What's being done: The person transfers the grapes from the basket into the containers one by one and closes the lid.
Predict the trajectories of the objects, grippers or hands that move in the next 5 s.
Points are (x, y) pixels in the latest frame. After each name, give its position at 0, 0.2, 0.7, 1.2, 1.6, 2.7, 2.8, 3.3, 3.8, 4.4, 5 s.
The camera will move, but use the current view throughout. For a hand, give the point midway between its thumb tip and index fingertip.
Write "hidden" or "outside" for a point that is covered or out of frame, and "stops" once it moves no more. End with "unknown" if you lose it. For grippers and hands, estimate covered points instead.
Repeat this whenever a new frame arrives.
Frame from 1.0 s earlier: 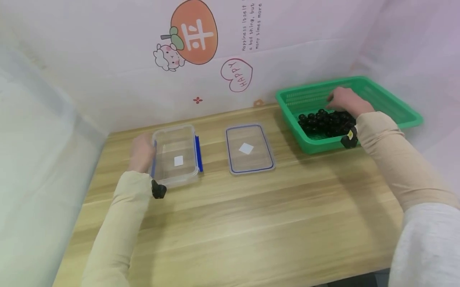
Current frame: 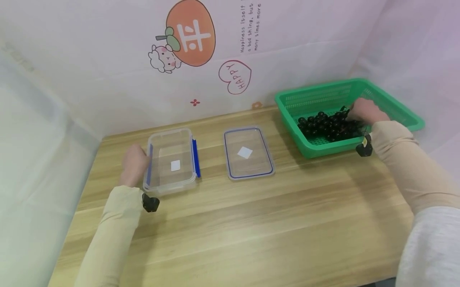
large dark grape bunch with leaf: (342, 126) (342, 126) (342, 126) (346, 120) (345, 116) (325, 106) (322, 105) (310, 102) (300, 99) (287, 98) (274, 98)
right hand: (353, 113) (353, 115) (354, 116) (357, 106) (357, 100) (339, 89) (337, 89) (326, 87) (319, 85) (308, 83) (295, 83)

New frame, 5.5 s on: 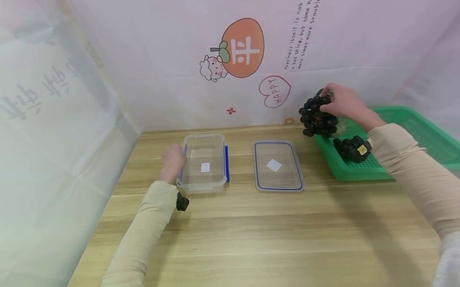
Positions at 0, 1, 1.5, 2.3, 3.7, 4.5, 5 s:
large dark grape bunch with leaf: (318, 117) (296, 119) (284, 121) (272, 120) (241, 126) (218, 130) (211, 133)
right hand: (326, 101) (302, 105) (289, 106) (277, 106) (245, 111) (221, 116) (213, 119)

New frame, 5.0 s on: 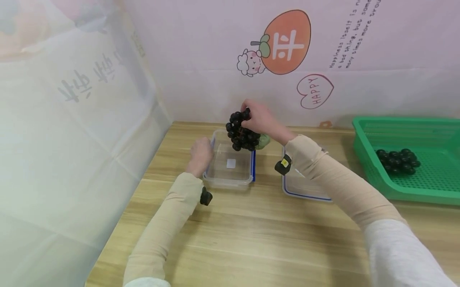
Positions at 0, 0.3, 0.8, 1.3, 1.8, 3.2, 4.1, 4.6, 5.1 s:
large dark grape bunch with leaf: (243, 132) (237, 132) (229, 137) (230, 145) (229, 152) (228, 158) stops
right hand: (247, 117) (241, 117) (233, 124) (233, 132) (232, 139) (231, 141) (233, 141) (292, 114) (390, 114)

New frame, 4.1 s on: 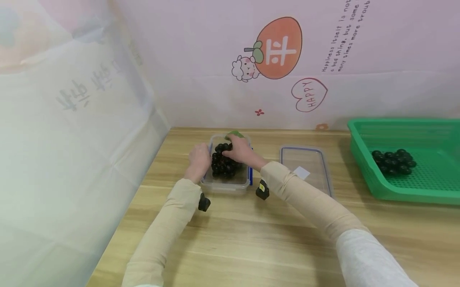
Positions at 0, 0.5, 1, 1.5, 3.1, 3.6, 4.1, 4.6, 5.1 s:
small dark grape bunch: (394, 162) (394, 162) (394, 162) (394, 162) (396, 152) (398, 147) (394, 139) (386, 131) (374, 125)
right hand: (229, 144) (286, 117) (383, 116) (400, 131) (398, 140) (407, 133) (406, 125) (398, 116) (383, 108)

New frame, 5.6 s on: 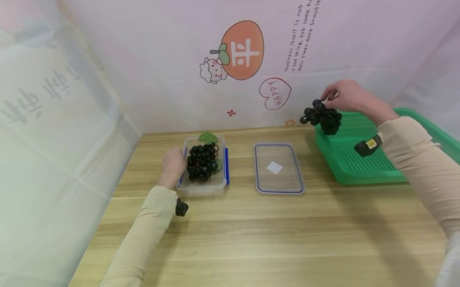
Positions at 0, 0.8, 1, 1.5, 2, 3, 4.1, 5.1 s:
small dark grape bunch: (322, 117) (306, 115) (298, 115) (285, 118) (267, 124) (217, 135) (205, 156) (208, 159)
right hand: (328, 101) (313, 99) (306, 100) (291, 103) (272, 109) (221, 121) (205, 151) (207, 171)

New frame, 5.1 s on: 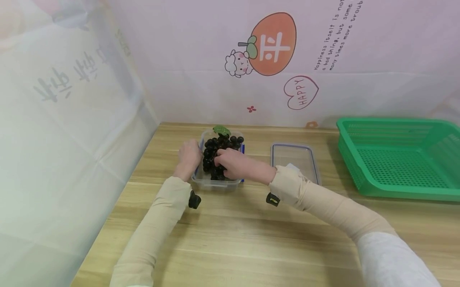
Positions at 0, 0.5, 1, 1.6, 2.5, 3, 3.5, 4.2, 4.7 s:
clear lid with blue seal: (295, 170) (295, 170) (295, 170) (295, 170) (296, 169) (294, 168) (290, 163) (279, 155) (268, 152)
right hand: (225, 168) (226, 170) (248, 147) (314, 164) (323, 168) (325, 169) (322, 165) (312, 155) (301, 151)

